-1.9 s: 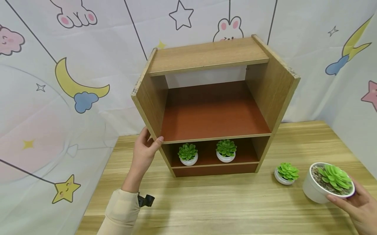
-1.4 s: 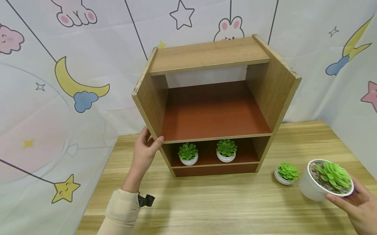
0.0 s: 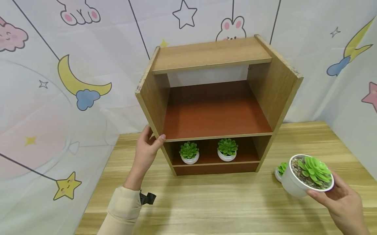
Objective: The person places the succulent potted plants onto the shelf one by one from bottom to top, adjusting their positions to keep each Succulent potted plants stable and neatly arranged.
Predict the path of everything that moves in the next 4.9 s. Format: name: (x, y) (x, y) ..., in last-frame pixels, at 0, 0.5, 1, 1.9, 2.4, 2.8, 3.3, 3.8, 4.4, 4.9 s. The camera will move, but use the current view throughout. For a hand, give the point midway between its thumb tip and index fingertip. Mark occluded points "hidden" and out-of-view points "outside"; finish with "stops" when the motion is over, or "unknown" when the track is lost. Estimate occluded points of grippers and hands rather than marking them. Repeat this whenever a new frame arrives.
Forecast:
succulent in tall white pot: (307, 175) (301, 174) (298, 172) (288, 167) (281, 164) (278, 163) (269, 162) (263, 160) (254, 159) (250, 155)
right hand: (307, 177) (301, 175) (298, 174) (290, 170) (282, 166) (279, 164) (271, 164) (264, 161) (255, 160) (250, 155)

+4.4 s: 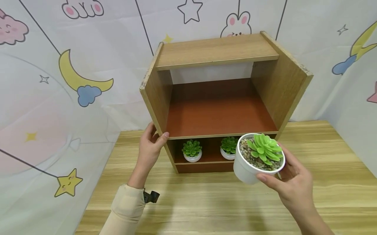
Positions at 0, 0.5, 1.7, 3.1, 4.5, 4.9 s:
succulent in tall white pot: (259, 158) (255, 154) (243, 142) (232, 131) (214, 115) (209, 113)
right hand: (260, 159) (256, 154) (244, 142) (232, 129) (212, 115) (206, 113)

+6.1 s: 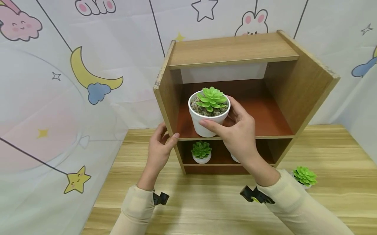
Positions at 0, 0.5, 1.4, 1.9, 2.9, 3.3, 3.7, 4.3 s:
right hand: (205, 110) (202, 110) (201, 110) (201, 110) (203, 110) (208, 107) (212, 108) (216, 110)

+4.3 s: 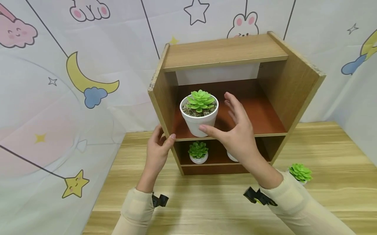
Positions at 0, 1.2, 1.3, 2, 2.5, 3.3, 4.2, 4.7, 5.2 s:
right hand: (210, 110) (231, 123) (233, 124) (244, 135) (248, 142) (263, 151) (286, 157) (294, 158) (297, 160)

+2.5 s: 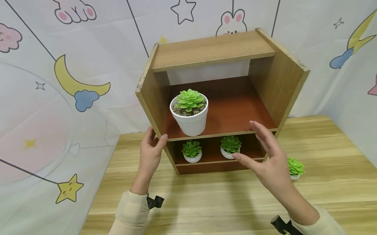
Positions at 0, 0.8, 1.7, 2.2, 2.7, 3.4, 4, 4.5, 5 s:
right hand: (239, 139) (254, 148) (277, 153) (285, 153) (289, 155) (297, 160) (298, 163) (298, 165) (294, 167)

